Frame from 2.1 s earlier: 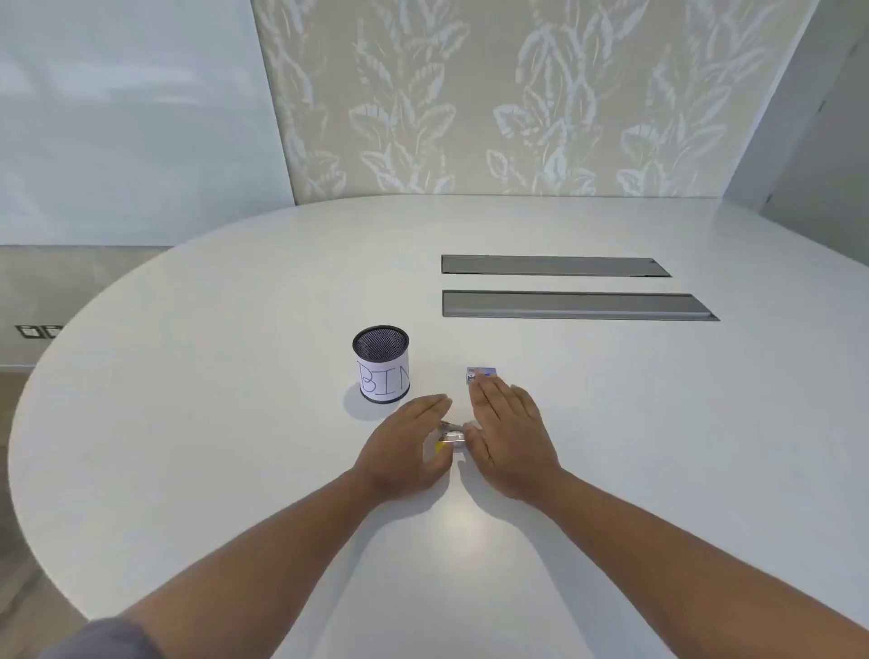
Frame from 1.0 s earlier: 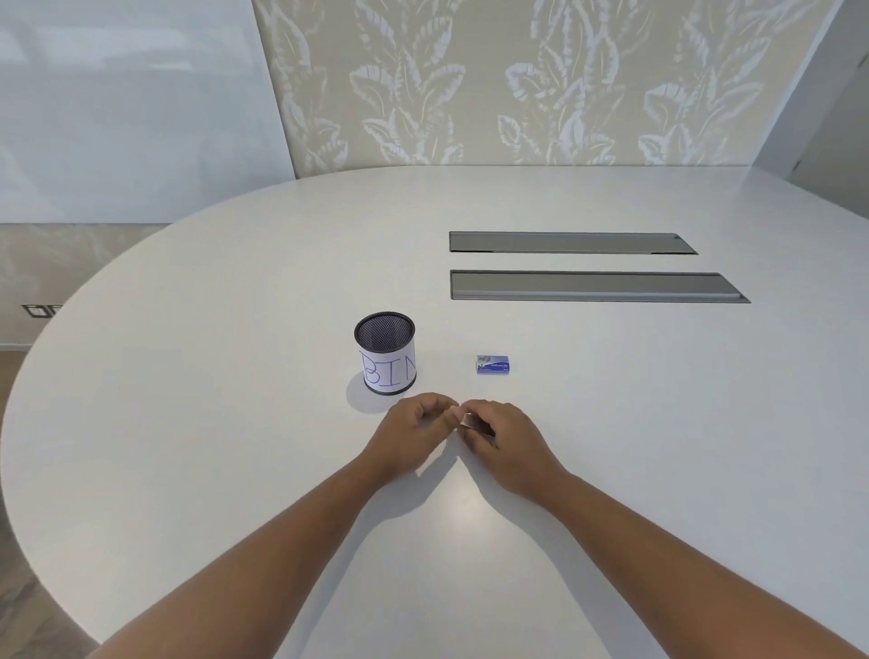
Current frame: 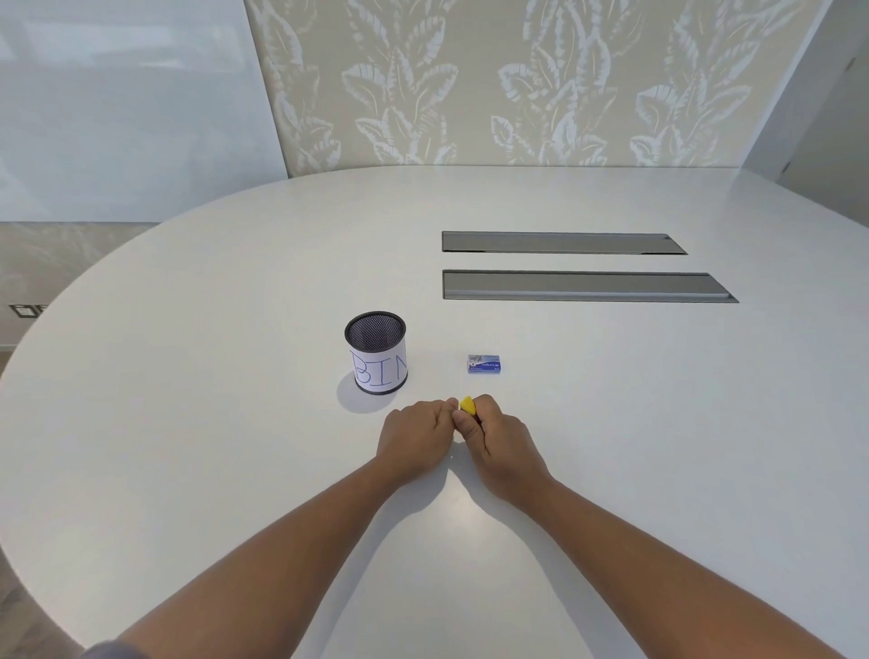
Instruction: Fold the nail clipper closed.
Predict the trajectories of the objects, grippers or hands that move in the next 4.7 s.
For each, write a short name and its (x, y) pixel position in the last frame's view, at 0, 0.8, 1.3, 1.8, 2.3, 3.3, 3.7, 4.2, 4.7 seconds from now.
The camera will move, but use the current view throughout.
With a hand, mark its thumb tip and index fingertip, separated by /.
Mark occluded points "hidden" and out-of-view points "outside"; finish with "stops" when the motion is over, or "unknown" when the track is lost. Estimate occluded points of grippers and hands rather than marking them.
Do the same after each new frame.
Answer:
small yellow and silver stapler: (470, 412) (471, 425) (462, 423) (465, 427) (470, 442) (459, 415) (454, 407) (457, 426) (456, 435)
left hand: (448, 398)/(440, 433) (447, 400)/(437, 435) (440, 407)/(444, 415) (438, 404)/(446, 412) (457, 409)/(453, 405) (455, 400)/(455, 408) (443, 395)/(452, 383) (450, 384)/(438, 411) (447, 387)/(435, 414)
right hand: (460, 412)/(477, 431) (479, 408)/(489, 423) (465, 435)/(480, 432) (460, 440)/(487, 448) (469, 457)/(487, 464) (461, 429)/(468, 431) (436, 422)/(443, 408) (440, 429)/(462, 420) (443, 433)/(463, 431)

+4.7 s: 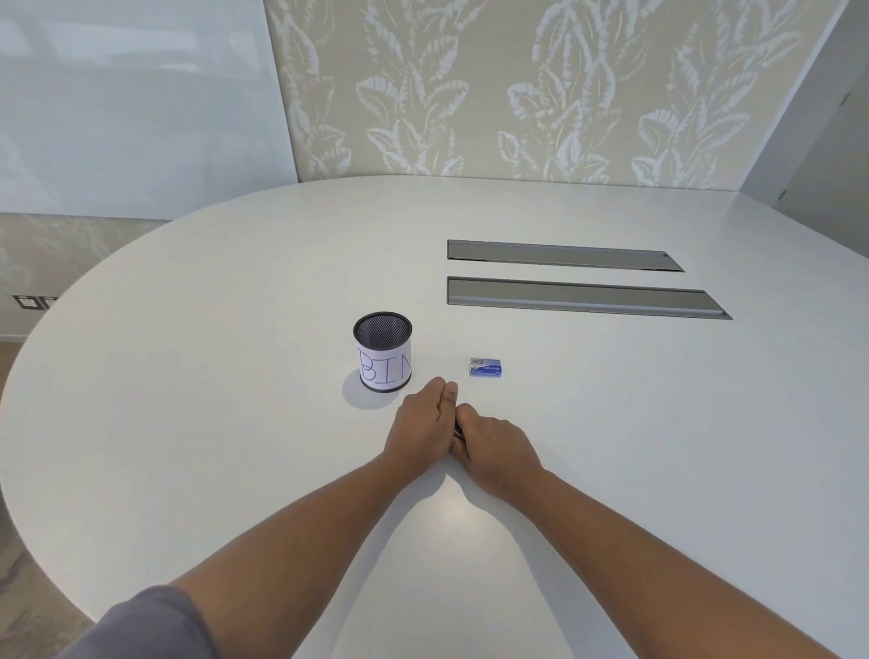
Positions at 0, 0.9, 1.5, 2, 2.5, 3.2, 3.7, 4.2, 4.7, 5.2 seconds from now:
small yellow and silver stapler: (458, 432) (480, 420) (482, 414) (482, 416) (470, 401) (463, 422) stops
left hand: (451, 386)/(438, 411) (436, 397)/(448, 397) (489, 449)/(479, 382) (493, 452)/(480, 387) (437, 404)/(453, 387) (446, 406)/(452, 409) (443, 405)/(455, 403) stops
right hand: (444, 430)/(464, 430) (469, 387)/(463, 401) (491, 379)/(464, 407) (492, 380)/(464, 409) (446, 402)/(455, 399) (446, 429)/(454, 419) (447, 423)/(459, 417) stops

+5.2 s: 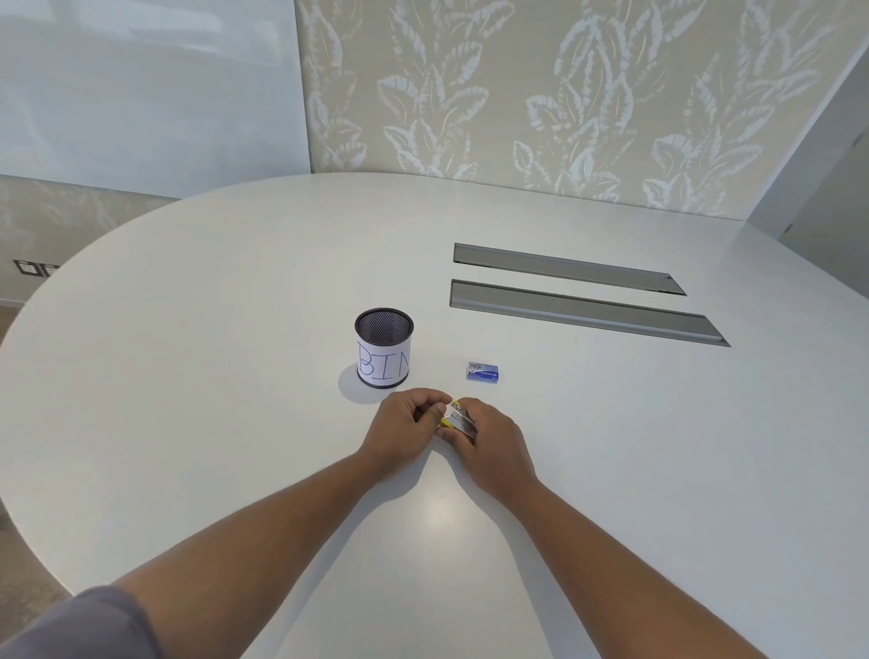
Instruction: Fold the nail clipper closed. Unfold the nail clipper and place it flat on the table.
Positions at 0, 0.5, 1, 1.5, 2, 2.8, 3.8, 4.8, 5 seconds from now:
small yellow and silver stapler: (458, 419) (455, 420) (463, 414) (460, 404) (468, 406) (466, 427) (453, 436) (452, 462) (450, 461)
left hand: (438, 406)/(449, 403) (438, 407)/(451, 404) (457, 417)/(462, 396) (462, 395)/(449, 407) (452, 390)/(439, 428) (439, 388)/(440, 409) (458, 415)/(446, 412) (449, 409)/(456, 400) (447, 407)/(455, 391)
right hand: (441, 422)/(456, 420) (441, 425)/(455, 424) (454, 424)/(462, 409) (455, 419)/(457, 410) (461, 405)/(466, 423) (472, 407)/(482, 420) (478, 459)/(478, 477) (461, 433)/(455, 416) (456, 428)/(454, 414)

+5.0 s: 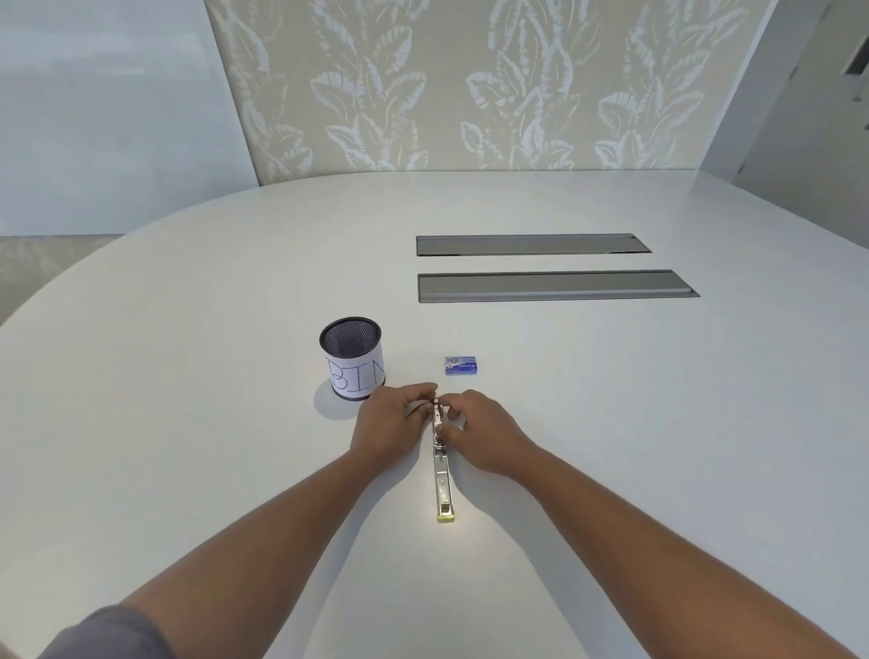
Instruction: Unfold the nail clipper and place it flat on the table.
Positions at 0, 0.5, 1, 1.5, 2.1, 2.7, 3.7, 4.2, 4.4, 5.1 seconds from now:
left hand: (428, 407)/(435, 389) (424, 407)/(433, 388) (426, 403)/(435, 392) (435, 403)/(434, 393) (435, 404)/(436, 397) (437, 401)/(437, 393) (437, 428)/(429, 400) (435, 421)/(434, 418) stops
right hand: (440, 427)/(436, 413) (440, 426)/(431, 404) (443, 427)/(438, 416) (445, 432)/(440, 425) (443, 438)/(437, 423) (439, 457)/(434, 444) (439, 453)/(438, 442) (442, 452)/(444, 440) stops

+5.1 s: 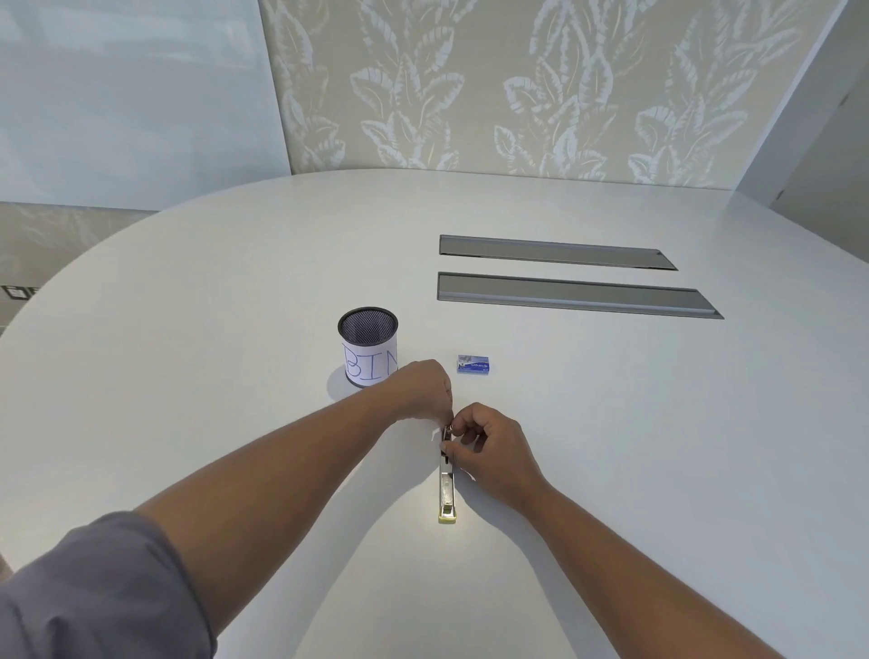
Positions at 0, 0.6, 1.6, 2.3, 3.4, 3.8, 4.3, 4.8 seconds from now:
left hand: (442, 423)/(444, 418) (441, 419)/(438, 415) (356, 326)/(373, 330) (456, 423)/(452, 389) (441, 421)/(448, 397) (439, 419)/(443, 396) (440, 418)/(446, 396) (448, 410)/(446, 383)
right hand: (449, 446)/(458, 438) (450, 447)/(457, 438) (450, 446)/(458, 438) (448, 445)/(456, 413) (440, 439)/(455, 399) (430, 479)/(447, 407) (440, 480)/(450, 414) (430, 457)/(450, 405)

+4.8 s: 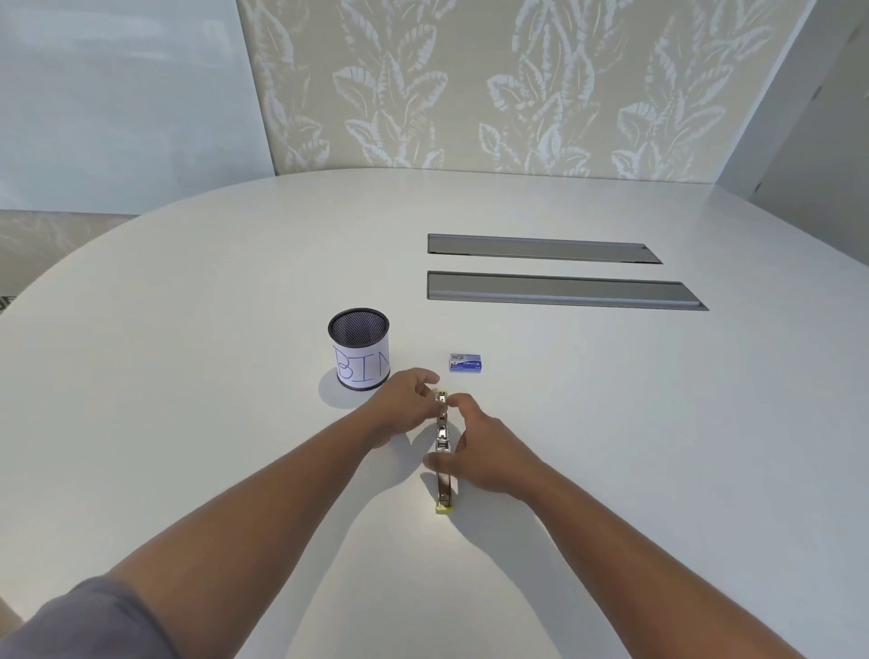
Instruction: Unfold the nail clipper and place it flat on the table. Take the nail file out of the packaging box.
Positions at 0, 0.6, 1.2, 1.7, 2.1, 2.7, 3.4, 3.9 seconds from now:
short silver strip of staples: hidden hidden hidden hidden hidden hidden (478, 354) (468, 388)
left hand: (442, 409)/(439, 382) (461, 369)/(453, 341) (465, 371)/(464, 356) (455, 373)/(455, 358) stops
right hand: (426, 457)/(444, 405) (484, 378)/(486, 356) (475, 373)/(477, 354) (478, 375)/(480, 361) (494, 365)/(482, 360) (484, 362)/(482, 359) (482, 354)/(484, 351) (468, 393)/(473, 387)

